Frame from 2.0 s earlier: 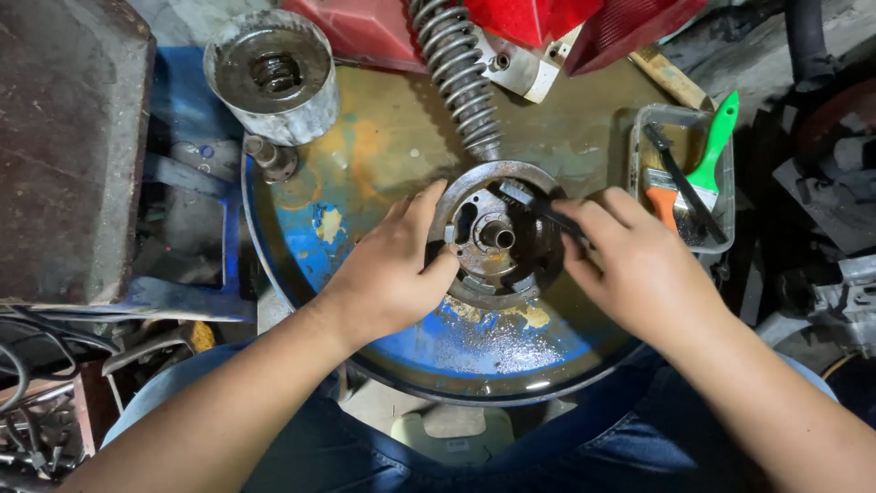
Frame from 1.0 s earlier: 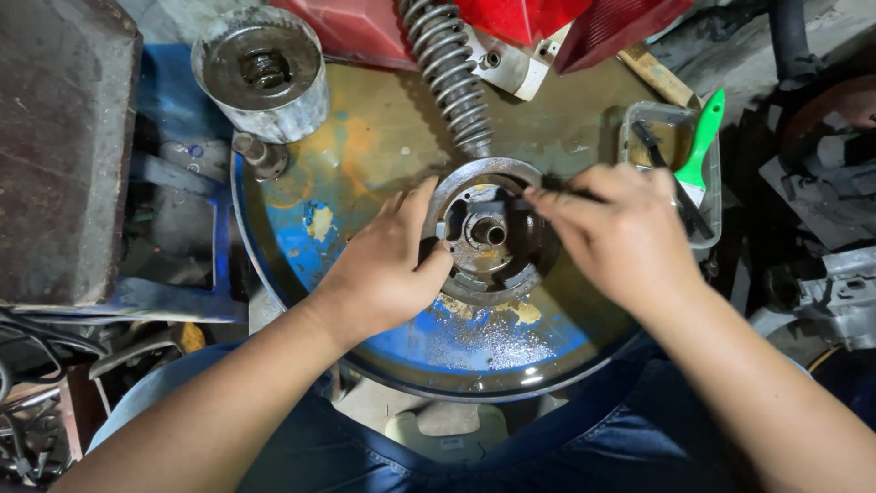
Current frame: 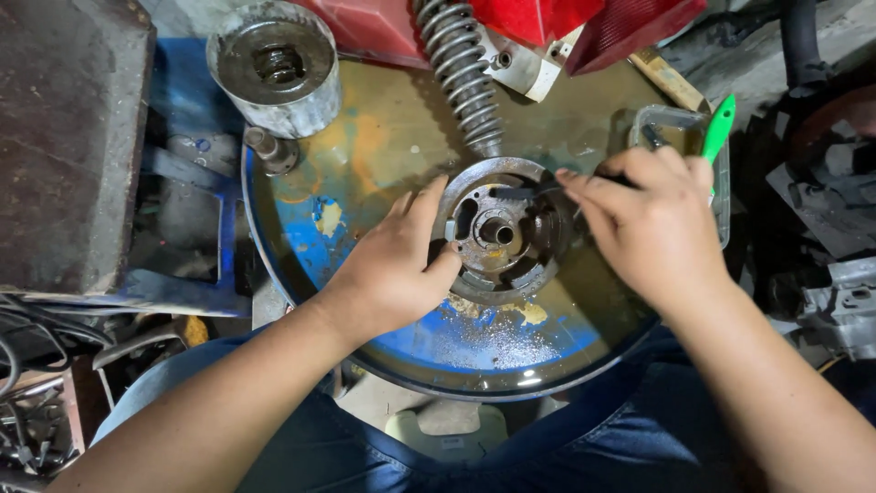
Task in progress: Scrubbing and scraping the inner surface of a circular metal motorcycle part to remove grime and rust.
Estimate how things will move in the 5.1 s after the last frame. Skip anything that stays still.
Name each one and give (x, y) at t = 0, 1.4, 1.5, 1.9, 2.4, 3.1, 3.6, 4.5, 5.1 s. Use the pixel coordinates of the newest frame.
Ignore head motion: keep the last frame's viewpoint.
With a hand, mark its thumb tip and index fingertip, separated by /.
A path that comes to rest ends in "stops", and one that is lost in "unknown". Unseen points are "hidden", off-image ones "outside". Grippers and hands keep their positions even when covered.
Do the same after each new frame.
small black wire brush: (545, 188) (522, 211) (538, 202) (531, 205) (549, 194) (533, 217) (531, 226) (531, 213) (529, 219)
right hand: (571, 193)/(563, 177) (538, 219)/(534, 210) (547, 218)/(550, 202) (541, 221)/(542, 203) (570, 203)/(567, 186) (556, 232)/(551, 207) (557, 260)/(546, 234) (555, 253)/(546, 216) (559, 263)/(548, 226)

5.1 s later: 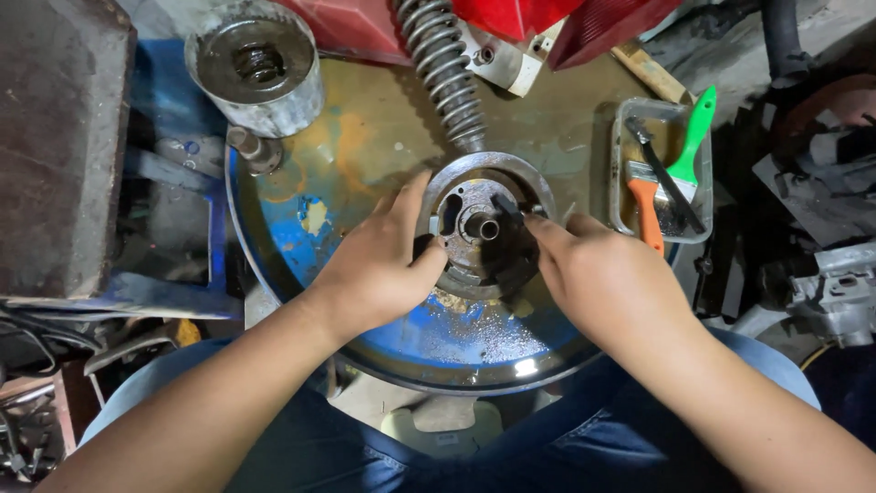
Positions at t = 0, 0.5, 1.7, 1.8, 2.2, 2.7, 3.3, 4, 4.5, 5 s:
small black wire brush: (516, 212) (515, 219) (501, 210) (516, 217) (511, 214) (510, 214) (488, 208) (513, 214) (514, 215) (504, 207)
right hand: (546, 255)/(534, 219) (545, 258)/(531, 228) (526, 240)/(515, 216) (544, 247)/(534, 225) (532, 249)/(521, 221) (534, 240)/(522, 228) (513, 232)/(501, 215) (538, 236)/(527, 228) (543, 237)/(530, 227) (527, 228)/(515, 213)

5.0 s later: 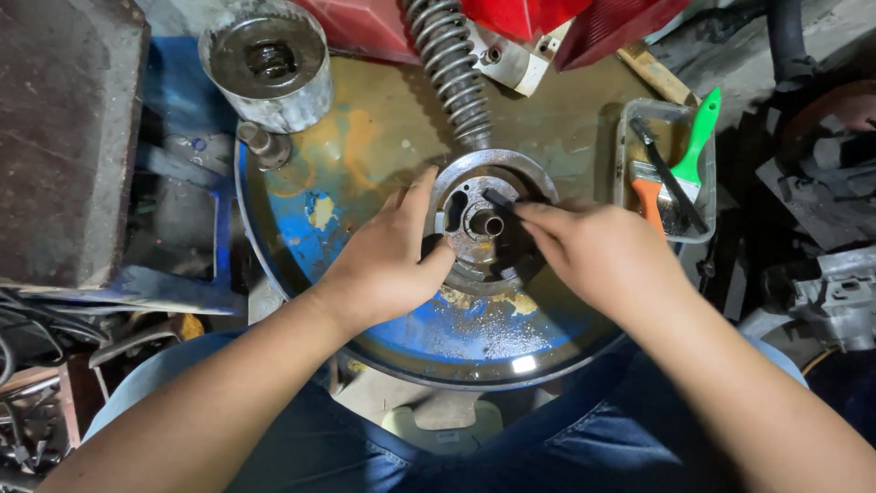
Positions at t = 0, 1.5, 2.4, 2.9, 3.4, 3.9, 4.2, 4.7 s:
right hand: (530, 225)/(518, 210) (546, 239)/(535, 226) (547, 240)/(534, 233) (543, 241)/(529, 223) (531, 234)/(516, 203) (540, 235)/(519, 204) (540, 236)/(525, 211) (535, 232)/(518, 202)

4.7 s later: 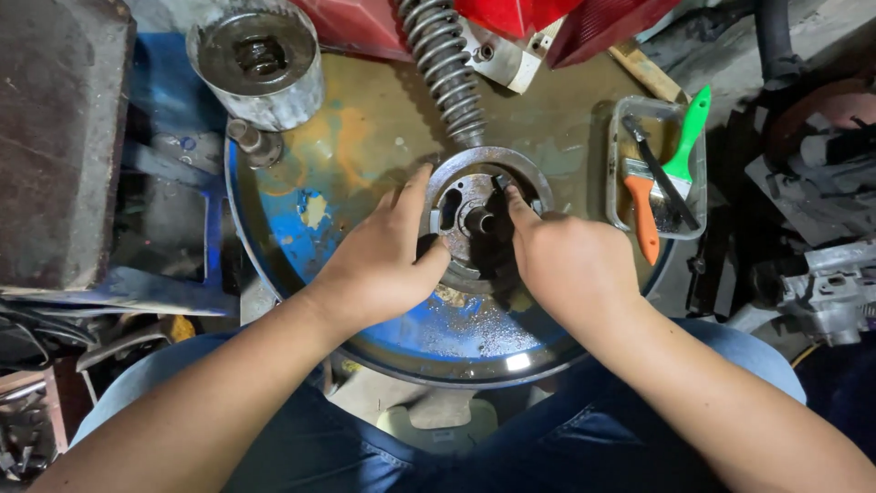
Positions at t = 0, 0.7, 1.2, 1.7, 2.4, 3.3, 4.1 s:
right hand: (530, 228)/(513, 198) (548, 221)/(520, 196) (530, 195)/(508, 189) (508, 188)/(497, 192) (517, 192)/(507, 192) (528, 195)/(516, 199) (527, 205)/(514, 204)

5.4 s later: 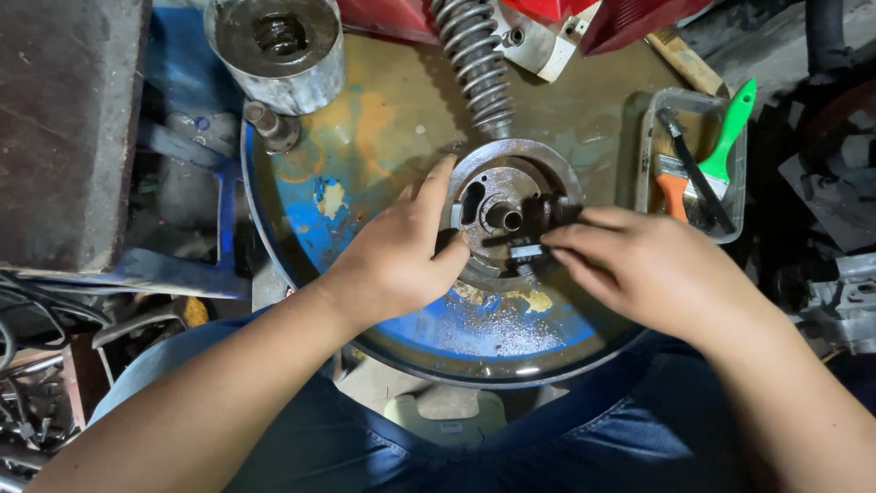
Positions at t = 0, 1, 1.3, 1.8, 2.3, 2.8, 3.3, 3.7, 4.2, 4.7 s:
small black wire brush: (537, 249) (561, 242) (558, 248) (542, 243) (536, 242) (530, 245) (508, 252) (500, 243) (534, 253) (549, 246)
left hand: (466, 237)/(446, 157) (465, 236)/(446, 159) (467, 235)/(446, 157) (468, 235)/(446, 158) (468, 235)/(446, 158) (467, 236)/(446, 158) (462, 240)/(445, 160) (460, 239)/(445, 159) (448, 194)/(444, 149) (445, 197)/(451, 169)
right hand: (564, 264)/(547, 241) (579, 253)/(585, 229) (573, 255)/(583, 235) (562, 238)/(558, 227) (562, 239)/(553, 237) (547, 249)/(547, 239) (528, 257)/(521, 240) (521, 259)/(518, 234) (568, 268)/(548, 243) (579, 256)/(565, 238)

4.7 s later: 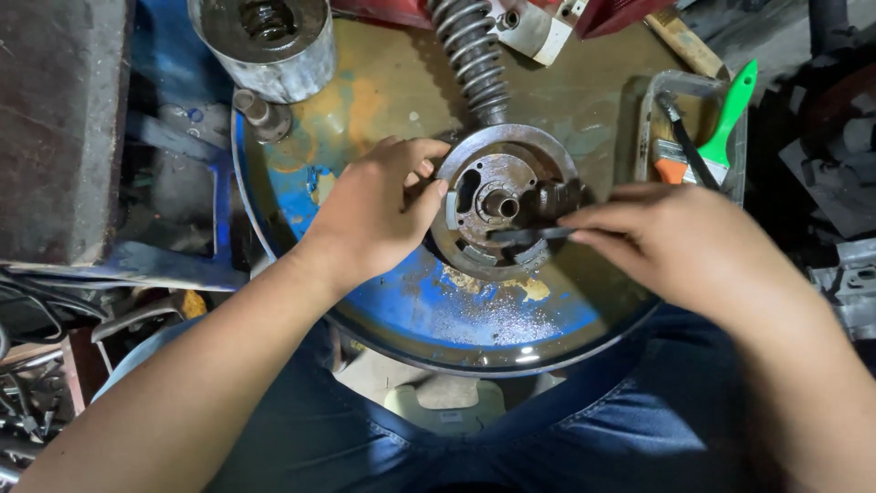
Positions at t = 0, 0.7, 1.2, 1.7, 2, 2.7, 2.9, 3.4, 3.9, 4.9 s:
small black wire brush: (547, 233) (512, 234) (521, 238) (540, 244) (522, 247) (530, 231) (518, 235) (526, 242) (541, 245) (522, 237)
left hand: (441, 183)/(447, 155) (445, 193)/(445, 151) (441, 190)/(444, 147) (446, 199)/(443, 147) (448, 200)/(445, 145) (450, 205)/(444, 144) stops
right hand: (577, 242)/(563, 224) (549, 256)/(527, 231) (549, 255)/(533, 234) (571, 256)/(567, 242) (543, 260)/(542, 245) (554, 245)/(556, 233) (539, 249)/(541, 235) (549, 257)/(552, 244) (566, 256)/(568, 249) (542, 255)/(551, 238)

